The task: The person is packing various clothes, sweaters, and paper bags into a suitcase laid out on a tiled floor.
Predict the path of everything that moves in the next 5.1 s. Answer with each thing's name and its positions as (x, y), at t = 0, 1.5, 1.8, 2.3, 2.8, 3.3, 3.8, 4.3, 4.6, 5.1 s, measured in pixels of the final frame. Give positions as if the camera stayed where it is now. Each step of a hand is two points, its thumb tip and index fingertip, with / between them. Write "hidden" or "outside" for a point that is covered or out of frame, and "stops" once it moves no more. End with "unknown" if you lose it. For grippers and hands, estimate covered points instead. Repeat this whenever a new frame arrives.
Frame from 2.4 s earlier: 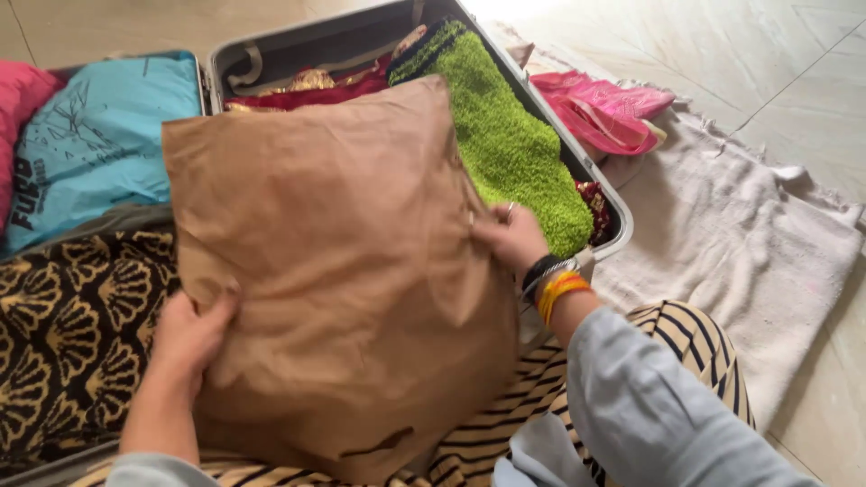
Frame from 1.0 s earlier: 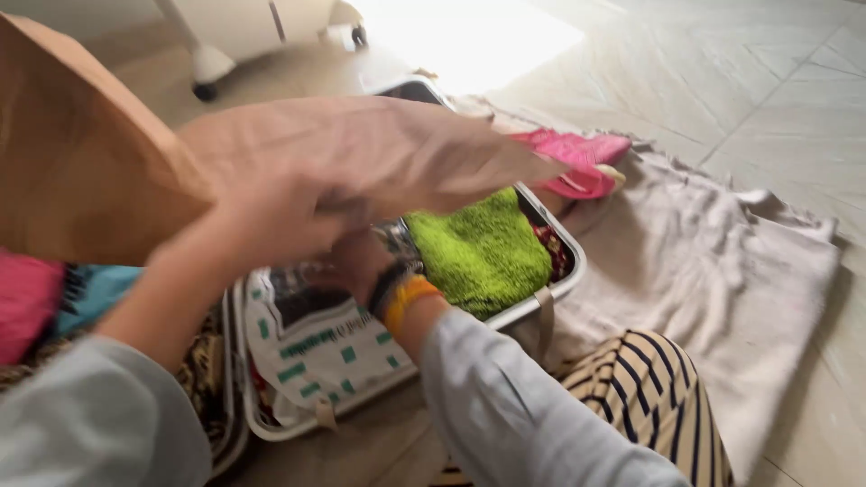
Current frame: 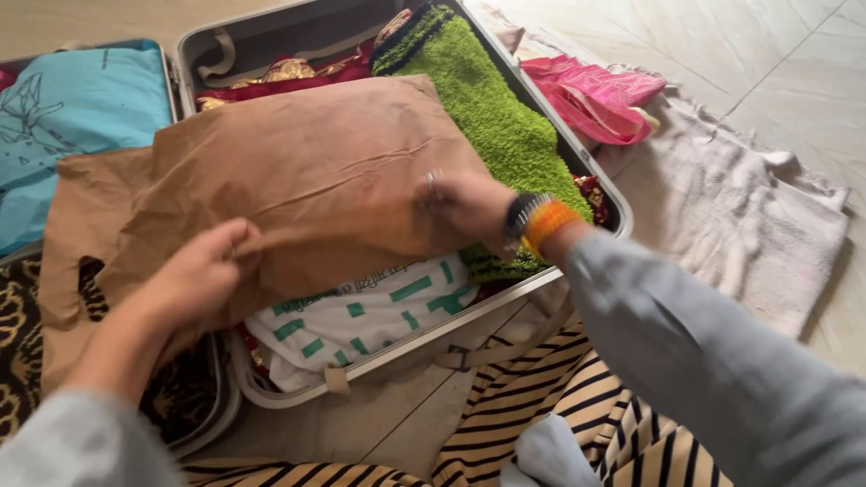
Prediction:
brown carry bag with clothes inside: (284, 189) (268, 210) (273, 202) (282, 200) (284, 196) (275, 202) (265, 213) (266, 218) (263, 237) (255, 248)
left hand: (252, 262)/(265, 256) (353, 270)/(335, 223) (329, 212)/(317, 215) (302, 202)/(295, 204) (307, 211)/(311, 205) (267, 271)/(250, 217) (149, 319)/(148, 286) (15, 343)/(59, 291) outside/(49, 388) outside
right hand: (432, 208)/(417, 205) (428, 264)/(448, 238) (455, 251)/(458, 233) (442, 225)/(455, 218) (372, 269)/(378, 230) (347, 282)/(343, 221) (339, 266)/(310, 212) (199, 322)/(218, 304) (205, 332)/(212, 328) (210, 314)/(267, 270)

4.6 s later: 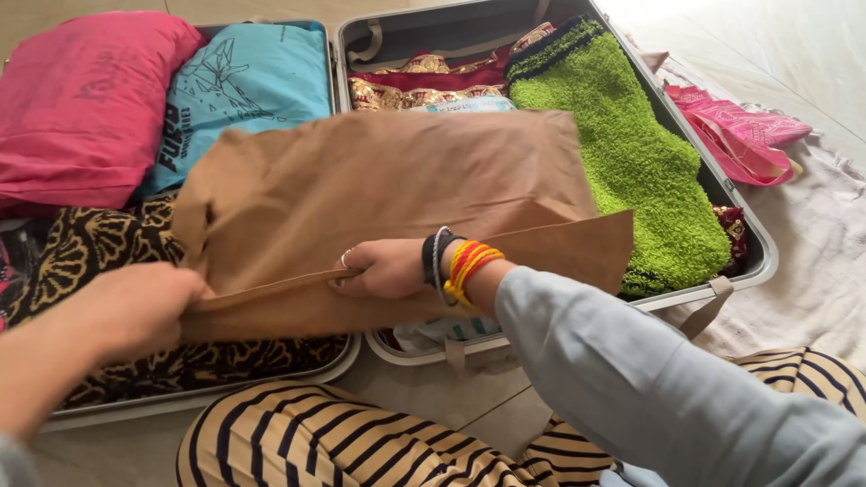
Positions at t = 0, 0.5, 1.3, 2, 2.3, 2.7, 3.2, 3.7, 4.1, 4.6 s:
brown carry bag with clothes inside: (392, 214) (380, 222) (380, 217) (391, 231) (387, 240) (380, 235) (381, 242) (382, 232) (381, 231) (378, 223)
left hand: (166, 324)/(208, 308) (145, 289)/(150, 276) (318, 270)/(281, 246) (279, 151)/(259, 136) (232, 141)/(197, 163) (211, 137)/(183, 146) (206, 145)/(177, 149) (321, 188)/(302, 139) (319, 204)/(288, 167) (315, 234)/(284, 185)
right hand: (338, 286)/(338, 285) (346, 271)/(394, 243) (374, 230)/(399, 227) (320, 171)/(348, 116) (325, 178)/(353, 131) (323, 181)/(348, 132) (323, 186)/(351, 132) (327, 185)/(351, 134) (331, 187)/(348, 135) (334, 212)/(354, 147)

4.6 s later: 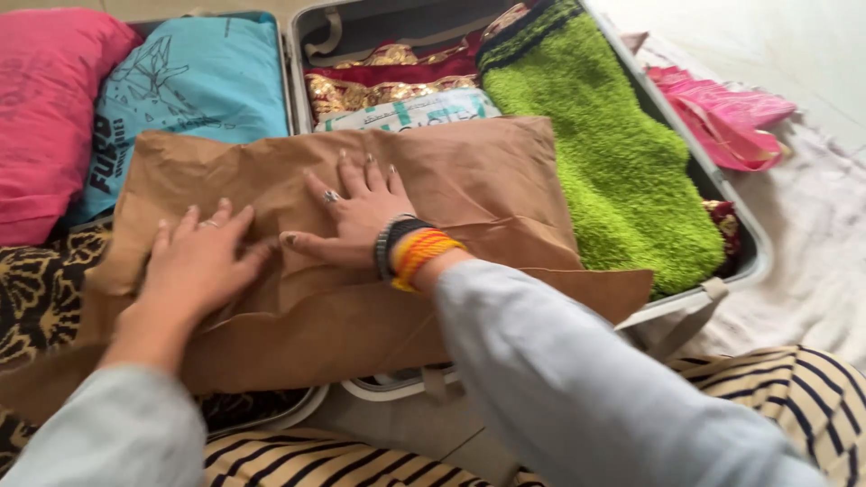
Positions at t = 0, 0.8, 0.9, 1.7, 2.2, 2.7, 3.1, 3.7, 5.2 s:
brown carry bag with clothes inside: (349, 243) (347, 227) (342, 221) (346, 227) (343, 226) (359, 224) (366, 231) (362, 230) (405, 221)
left hand: (279, 260)/(241, 205) (302, 243)/(279, 237) (304, 231)/(276, 229) (424, 281)/(412, 222) (328, 245)/(312, 193) (290, 254)/(264, 206) (296, 310)/(203, 347) (260, 326)/(193, 368) (359, 303)/(374, 232)
right hand: (295, 239)/(315, 161) (435, 255)/(451, 244) (439, 246)/(469, 238) (438, 238)/(464, 235) (321, 255)/(320, 191) (304, 240)/(291, 180) (300, 241)/(289, 182) (292, 271)/(291, 182) (358, 224)/(342, 179)

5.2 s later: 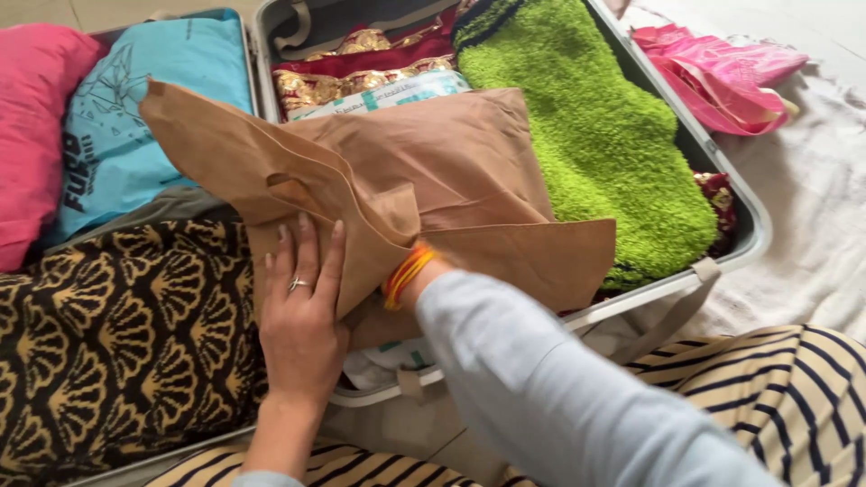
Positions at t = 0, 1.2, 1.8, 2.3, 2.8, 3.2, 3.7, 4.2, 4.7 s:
brown carry bag with clothes inside: (379, 210) (400, 230) (405, 227) (422, 220) (421, 222) (428, 220) (421, 226) stops
left hand: (333, 297)/(338, 224) (243, 237)/(235, 225) (234, 95)/(234, 100) (320, 108)/(288, 89) (392, 156)/(378, 113) (388, 169)/(386, 118) (384, 160)/(384, 120) (370, 207)/(349, 158) (373, 214)/(345, 158)
right hand: (337, 216)/(314, 171) (317, 269)/(301, 213) (323, 269)/(314, 205) (327, 271)/(332, 211) (368, 246)/(366, 229) (357, 204)/(369, 148) (367, 232)/(394, 165) (387, 207)/(398, 160) (410, 160)/(405, 146)

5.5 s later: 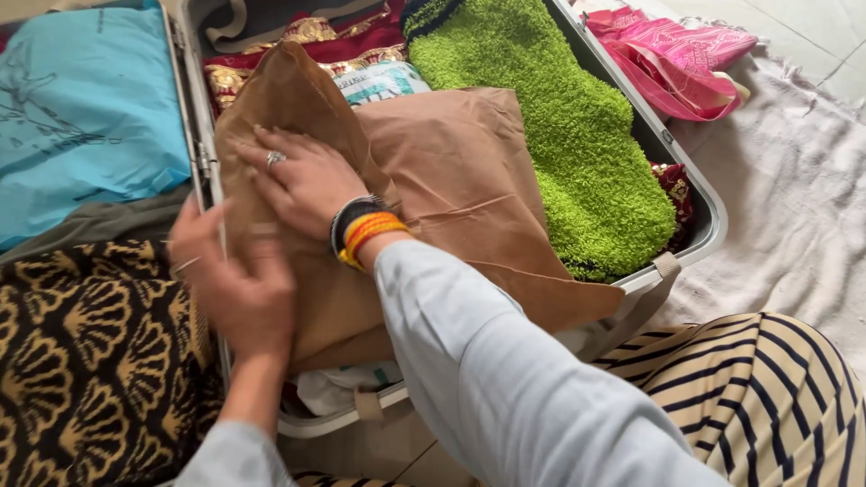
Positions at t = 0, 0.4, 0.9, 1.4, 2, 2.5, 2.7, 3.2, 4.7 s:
brown carry bag with clothes inside: (386, 216) (388, 214) (388, 221) (396, 231) (388, 236) (384, 238) (384, 237) (375, 237) (377, 236)
left hand: (290, 232)/(253, 196) (262, 253)/(228, 273) (240, 172)/(203, 142) (224, 101)/(231, 114) (241, 117)/(235, 139) (247, 142)/(253, 152) (251, 146)/(254, 159) (257, 142)/(250, 153) (206, 130)/(227, 111)
right hand: (252, 177)/(236, 138) (260, 183)/(247, 145) (263, 182)/(268, 126) (266, 186)/(271, 129) (266, 187)/(271, 128) (262, 189)/(266, 127) (264, 189)/(266, 127) (263, 212)/(259, 144) (269, 218)/(271, 153)

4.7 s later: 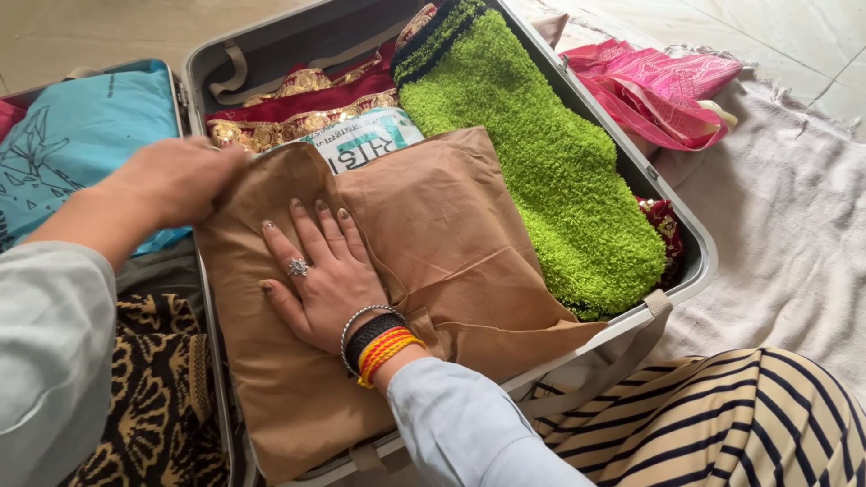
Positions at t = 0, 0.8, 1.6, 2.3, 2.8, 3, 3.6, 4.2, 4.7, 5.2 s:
brown carry bag with clothes inside: (379, 287) (398, 294) (382, 303) (388, 284) (465, 229) (452, 186) (420, 137) (344, 78) (333, 88) (340, 81)
left hand: (209, 191)/(229, 170) (292, 229)/(286, 200) (304, 327)/(227, 336) (257, 274)/(214, 297) (249, 192)/(382, 194) (344, 193)/(386, 175) (360, 236)/(317, 121) (342, 104)/(353, 81) (352, 114)/(357, 113) (329, 186)/(328, 107)
right hand: (268, 284)/(267, 220) (304, 273)/(296, 227) (317, 364)/(298, 298) (266, 358)/(344, 269) (408, 242)/(442, 213) (467, 180)/(474, 165) (457, 107)/(465, 122) (424, 66)/(419, 71) (403, 111)/(436, 48) (408, 104)/(396, 81)

